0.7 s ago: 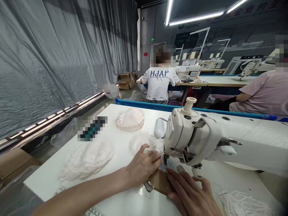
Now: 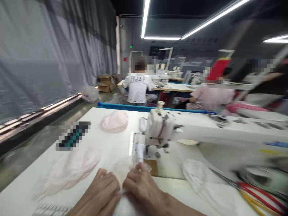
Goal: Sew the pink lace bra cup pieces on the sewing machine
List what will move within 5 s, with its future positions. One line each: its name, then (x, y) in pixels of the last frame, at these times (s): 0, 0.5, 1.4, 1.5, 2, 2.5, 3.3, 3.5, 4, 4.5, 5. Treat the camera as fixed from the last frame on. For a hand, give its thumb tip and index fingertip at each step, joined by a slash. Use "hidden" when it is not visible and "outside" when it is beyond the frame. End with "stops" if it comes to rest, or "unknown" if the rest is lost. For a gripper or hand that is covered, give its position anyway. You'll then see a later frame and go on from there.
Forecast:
pale pink lace bra cup piece: (123, 180) outside outside outside outside outside outside outside outside outside outside
right hand: (128, 190)/(129, 194) outside outside outside outside outside outside outside outside outside outside

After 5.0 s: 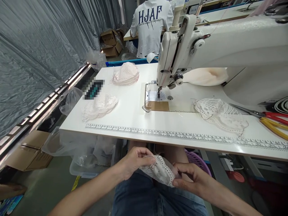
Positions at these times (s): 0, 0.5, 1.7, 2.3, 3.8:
pale pink lace bra cup piece: (161, 170) (160, 170) (145, 154) (146, 109) (145, 90)
left hand: (159, 159)/(155, 161) (159, 160)/(155, 161) (154, 137)/(154, 139) (160, 101)/(159, 102) (158, 99)/(161, 98)
right hand: (171, 182)/(176, 185) (165, 175)/(174, 183) unknown

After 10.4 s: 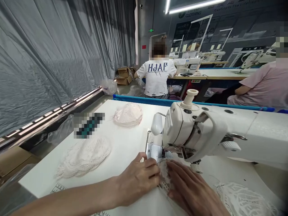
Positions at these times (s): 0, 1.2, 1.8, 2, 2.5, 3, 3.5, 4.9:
pale pink lace bra cup piece: (165, 177) (173, 162) (171, 164) (171, 164) (169, 160) (169, 159) (174, 160) hidden
left hand: (155, 176)/(159, 179) (155, 169)/(167, 166) (159, 171)/(167, 169) (160, 172)/(168, 169) (158, 172)/(168, 168) (157, 163)/(166, 160) (159, 165)/(167, 161) unknown
right hand: (169, 188)/(167, 169) (178, 184)/(169, 182) (174, 184)/(168, 183) (172, 185)/(167, 181) (171, 190)/(169, 167) (169, 178)/(166, 159) (167, 191)/(166, 167) unknown

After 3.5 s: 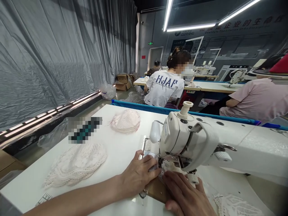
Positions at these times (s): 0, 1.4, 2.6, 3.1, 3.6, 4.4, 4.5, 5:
pale pink lace bra cup piece: (236, 207) (236, 207) (236, 207) outside outside outside outside outside

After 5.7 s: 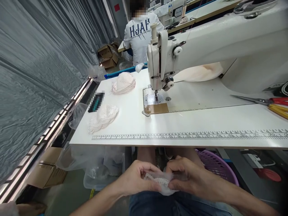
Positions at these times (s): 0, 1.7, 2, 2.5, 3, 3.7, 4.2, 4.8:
pale pink lace bra cup piece: (163, 182) (165, 190) (168, 192) (169, 192) (163, 185) (165, 187) (157, 191) (163, 184)
left hand: (164, 190)/(164, 180) (165, 191)/(162, 188) (164, 193)/(161, 190) (158, 185)/(155, 184) (148, 177)/(146, 179) (143, 183)/(142, 185) (166, 193)/(164, 186) (164, 188)/(163, 176)

